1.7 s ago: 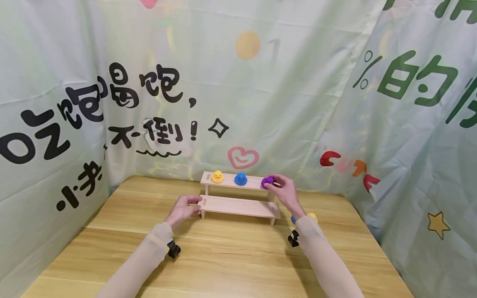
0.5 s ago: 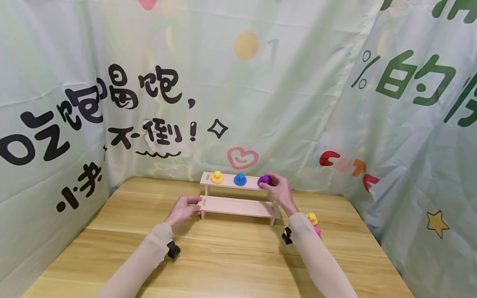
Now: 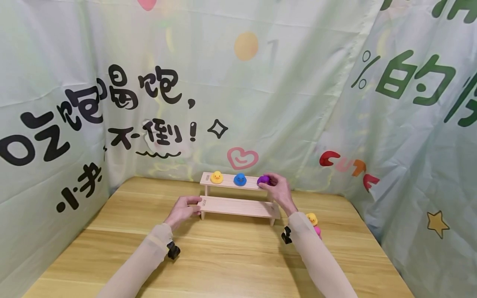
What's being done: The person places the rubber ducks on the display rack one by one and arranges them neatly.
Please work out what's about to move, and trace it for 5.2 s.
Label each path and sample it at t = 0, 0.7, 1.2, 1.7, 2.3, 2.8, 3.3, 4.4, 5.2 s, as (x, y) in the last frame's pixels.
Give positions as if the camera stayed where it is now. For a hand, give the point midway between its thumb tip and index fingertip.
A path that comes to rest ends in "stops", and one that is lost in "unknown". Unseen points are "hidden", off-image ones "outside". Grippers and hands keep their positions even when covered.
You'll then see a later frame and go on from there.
yellow rubber duck: (312, 219) (312, 219) (312, 219) (312, 219) (312, 219) (312, 219) (312, 219) (309, 219) (306, 207)
right hand: (266, 180) (266, 181) (269, 180) (278, 185) (288, 195) (302, 202) (315, 211) (312, 216) (312, 205)

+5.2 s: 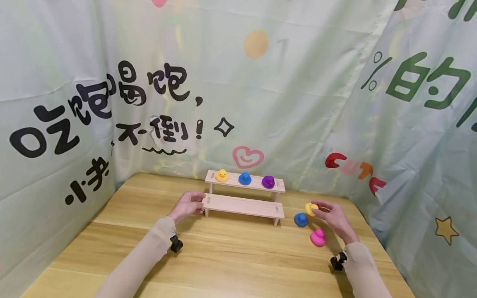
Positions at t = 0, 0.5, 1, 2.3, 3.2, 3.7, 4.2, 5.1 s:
yellow rubber duck: (312, 209) (300, 205) (286, 203) (258, 204) (241, 204) (237, 203) (228, 202) (218, 201)
right hand: (317, 207) (305, 202) (291, 200) (261, 202) (244, 202) (238, 202) (229, 200) (220, 200)

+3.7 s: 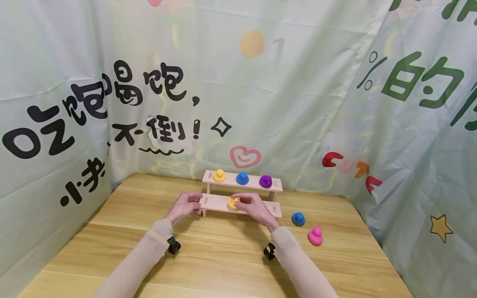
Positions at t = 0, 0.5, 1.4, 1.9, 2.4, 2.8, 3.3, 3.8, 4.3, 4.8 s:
yellow rubber duck: (234, 203) (225, 202) (216, 201) stops
right hand: (236, 202) (227, 200) (218, 200) (218, 200) (217, 201) (217, 202) (217, 200) (225, 201) (242, 203) (254, 204)

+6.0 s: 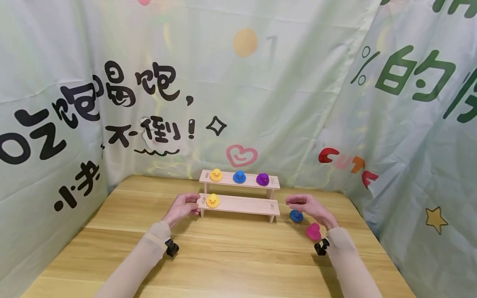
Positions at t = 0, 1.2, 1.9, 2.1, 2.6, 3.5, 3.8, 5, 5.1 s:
blue rubber duck: (297, 216) (295, 215) (292, 209) (292, 204) (285, 203) (269, 204) (265, 204) (246, 203) (244, 204)
right hand: (292, 204) (297, 213) (295, 207) (295, 202) (289, 202) (273, 201) (268, 200) (250, 201) (248, 201)

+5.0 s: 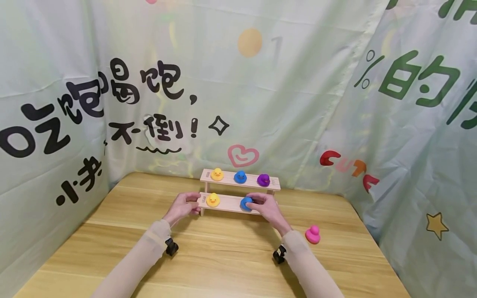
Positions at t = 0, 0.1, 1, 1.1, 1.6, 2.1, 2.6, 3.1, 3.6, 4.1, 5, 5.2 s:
blue rubber duck: (247, 204) (245, 204) (237, 203) stops
right hand: (250, 201) (248, 201) (240, 201) (239, 201) (240, 201) (240, 202) (248, 196) (261, 198) (273, 205) (289, 210) (313, 226) (317, 229)

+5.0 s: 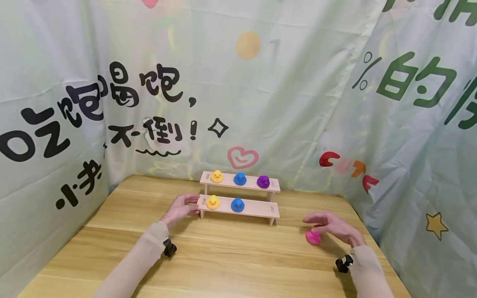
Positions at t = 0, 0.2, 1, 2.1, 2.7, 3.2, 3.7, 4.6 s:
pink rubber duck: (314, 237) (314, 237) (305, 235) (297, 224) (288, 215) (279, 209) (271, 205) (262, 207)
right hand: (313, 227) (317, 230) (311, 233) (304, 221) (294, 213) (283, 206) (275, 203) (266, 205)

